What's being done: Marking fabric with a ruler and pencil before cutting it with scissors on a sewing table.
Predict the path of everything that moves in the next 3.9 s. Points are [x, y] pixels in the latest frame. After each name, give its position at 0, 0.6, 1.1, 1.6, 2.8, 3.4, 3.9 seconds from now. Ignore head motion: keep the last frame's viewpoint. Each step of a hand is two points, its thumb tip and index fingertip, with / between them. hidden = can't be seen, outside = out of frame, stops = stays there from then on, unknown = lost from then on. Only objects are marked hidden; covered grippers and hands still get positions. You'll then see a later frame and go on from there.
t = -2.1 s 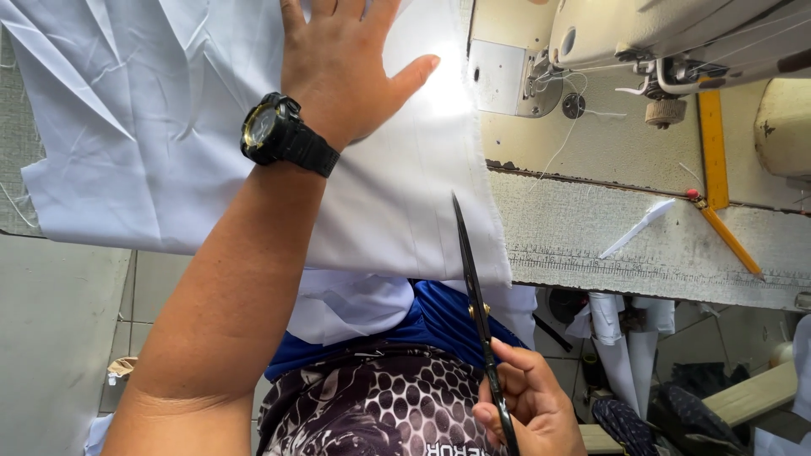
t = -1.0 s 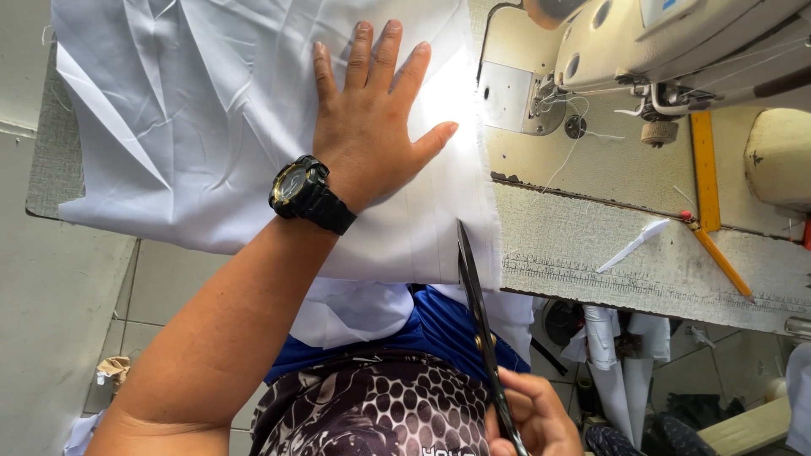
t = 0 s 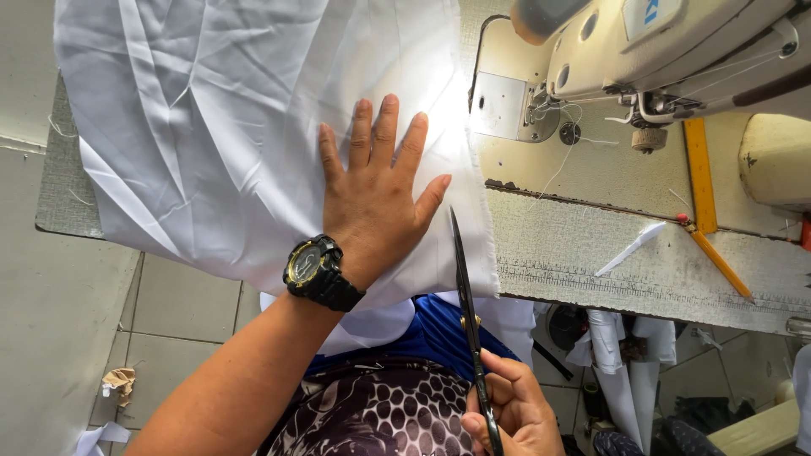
white fabric garment panel: [279, 146] [273, 134] [275, 142] [284, 147] [290, 149] [302, 157] [299, 168]
black tailor's scissors: [470, 322] [468, 301] [468, 304] [474, 327] [475, 321] [476, 315] [476, 329]
left hand: [448, 179]/[421, 116] [408, 178]/[376, 112] [416, 215]/[383, 147] [399, 164]/[372, 90] [409, 195]/[381, 114] [421, 250]/[391, 170] [423, 205]/[406, 151]
right hand: [463, 416]/[480, 351] [465, 397]/[478, 334] [465, 398]/[479, 336] [472, 420]/[487, 359] [470, 415]/[487, 351] [469, 404]/[485, 345] [470, 420]/[488, 360]

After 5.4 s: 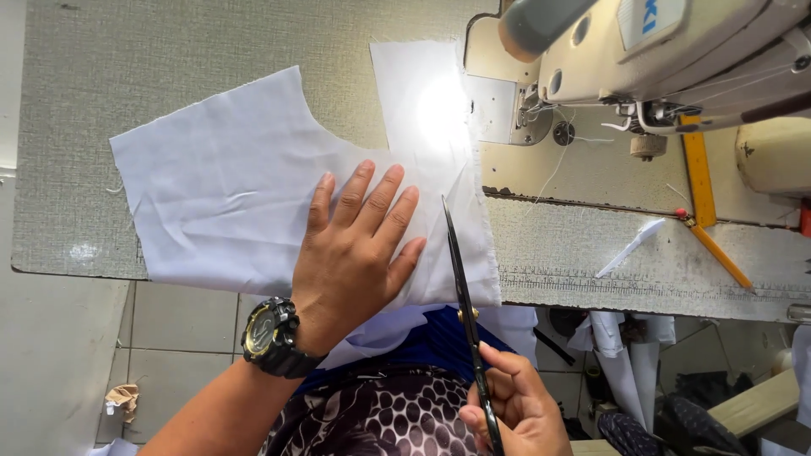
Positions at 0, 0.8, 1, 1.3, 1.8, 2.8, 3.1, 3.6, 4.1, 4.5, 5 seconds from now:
white fabric garment panel: [298, 222] [303, 245] [303, 246] [308, 246] [313, 252] [252, 227] [292, 196] [305, 183] [365, 261] [409, 292] [384, 333]
black tailor's scissors: [468, 314] [465, 301] [462, 305] [462, 305] [464, 295] [630, 279] [674, 275] outside stops
white fabric strip: hidden hidden hidden hidden [473, 229] [473, 229] [473, 229] [465, 231] [526, 299] [609, 227] [656, 203]
left hand: [422, 236]/[415, 196] [427, 285]/[421, 244] [429, 287]/[424, 250] [432, 282]/[431, 252] [433, 303]/[435, 270] [349, 227]/[332, 162] [333, 99]/[315, 25] [387, 71]/outside [372, 159]/[372, 155] [323, 201]/[301, 224] [355, 272]/[356, 269]
right hand: [464, 410]/[480, 346] [465, 393]/[474, 330] [464, 398]/[478, 335] [461, 394]/[476, 331] [455, 370]/[469, 309] unknown

